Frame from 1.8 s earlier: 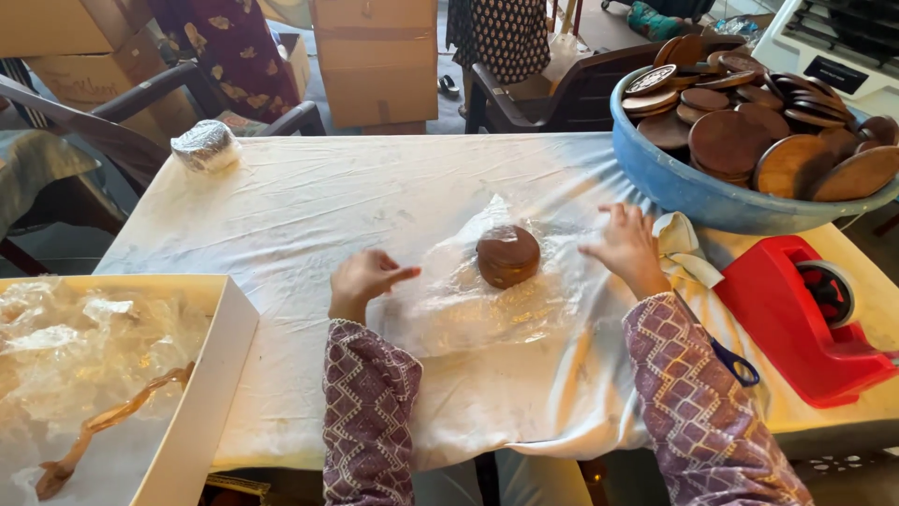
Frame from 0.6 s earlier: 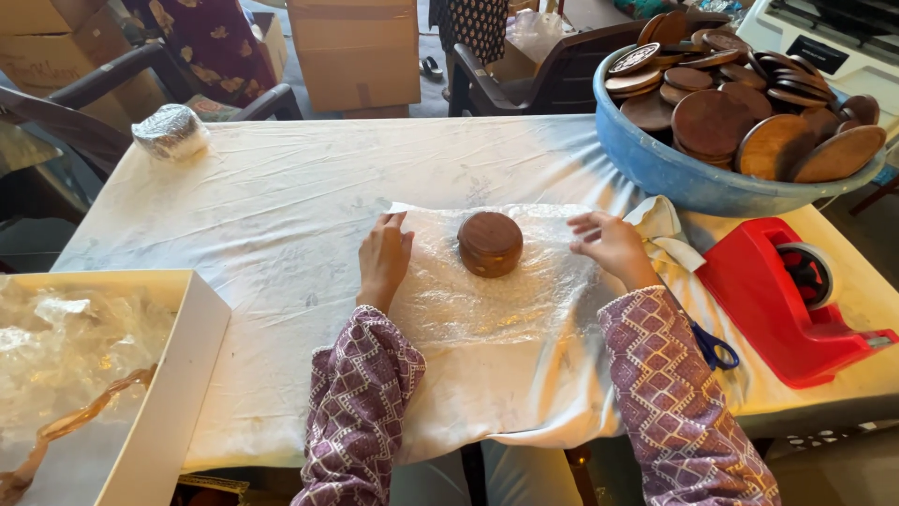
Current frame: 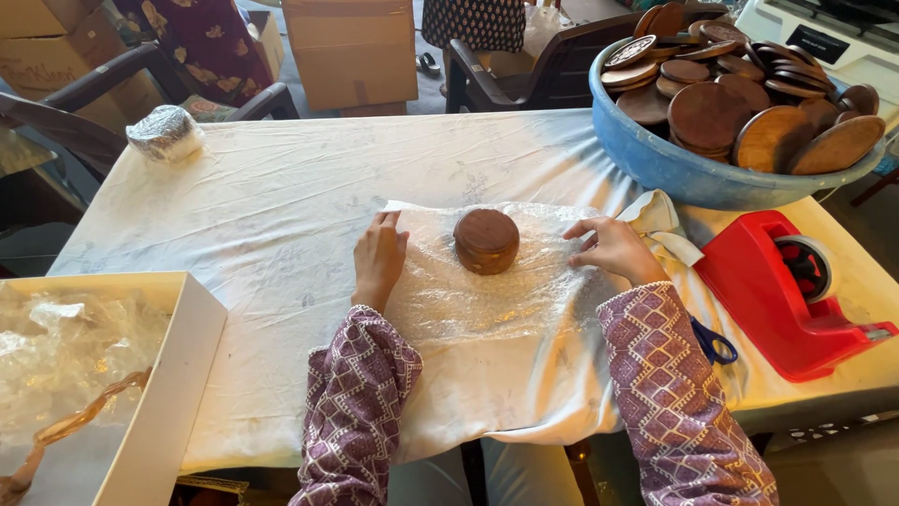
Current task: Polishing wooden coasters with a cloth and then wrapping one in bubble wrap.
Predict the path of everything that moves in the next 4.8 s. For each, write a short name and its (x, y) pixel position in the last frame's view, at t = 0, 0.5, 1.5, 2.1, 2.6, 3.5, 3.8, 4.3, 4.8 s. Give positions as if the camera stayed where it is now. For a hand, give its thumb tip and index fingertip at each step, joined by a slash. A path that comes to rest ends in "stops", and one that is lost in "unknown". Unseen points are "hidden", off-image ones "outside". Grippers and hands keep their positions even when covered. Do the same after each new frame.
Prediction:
left hand: (405, 233)/(395, 211) (404, 233)/(393, 207) (609, 363)/(593, 300) (614, 382)/(599, 304) (618, 362)/(598, 323) (598, 312)/(600, 300) (601, 319)/(600, 309) (519, 211)/(507, 167) (476, 200)/(472, 196)
right hand: (574, 262)/(568, 234) (584, 238)/(594, 224) (564, 230)/(555, 221) (560, 222)/(562, 206) (561, 215)/(595, 175) (549, 227)/(580, 182) (570, 215)/(578, 181) (578, 209)/(573, 201) (510, 239)/(520, 208)

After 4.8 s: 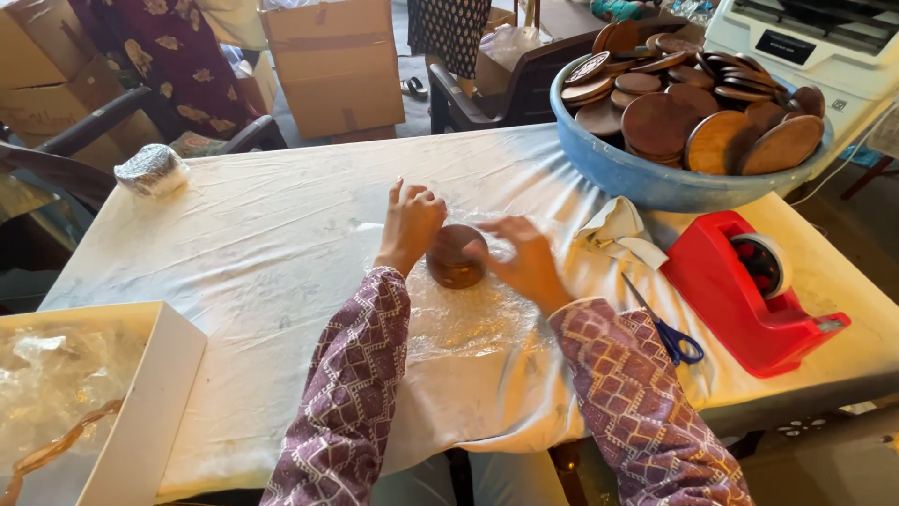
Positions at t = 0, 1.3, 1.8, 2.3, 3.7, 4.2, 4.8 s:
clear bubble wrap sheet: (458, 287) (459, 289) (463, 290) (460, 292) (459, 291) (457, 284) (456, 267)
left hand: (445, 214)/(441, 210) (448, 234)/(453, 232) (473, 261)/(457, 232) (482, 288)/(466, 233) (483, 274)/(471, 221) (484, 364)/(480, 331) (486, 301)/(487, 297)
right hand: (475, 249)/(484, 219) (491, 230)/(489, 187) (501, 234)/(494, 227) (495, 243)/(484, 216) (474, 270)/(476, 200) (473, 268)/(463, 226) (477, 257)/(466, 236)

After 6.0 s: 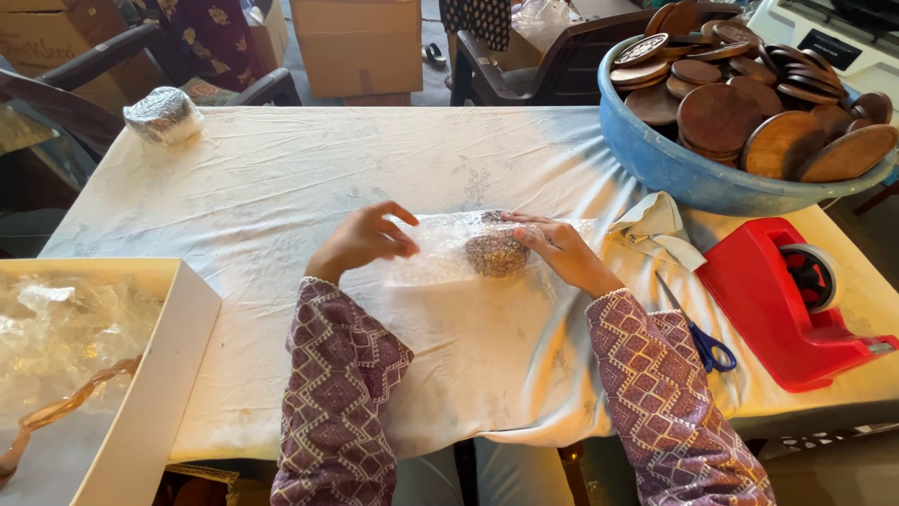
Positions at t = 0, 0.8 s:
left hand: (412, 253)/(416, 227) (426, 215)/(413, 196)

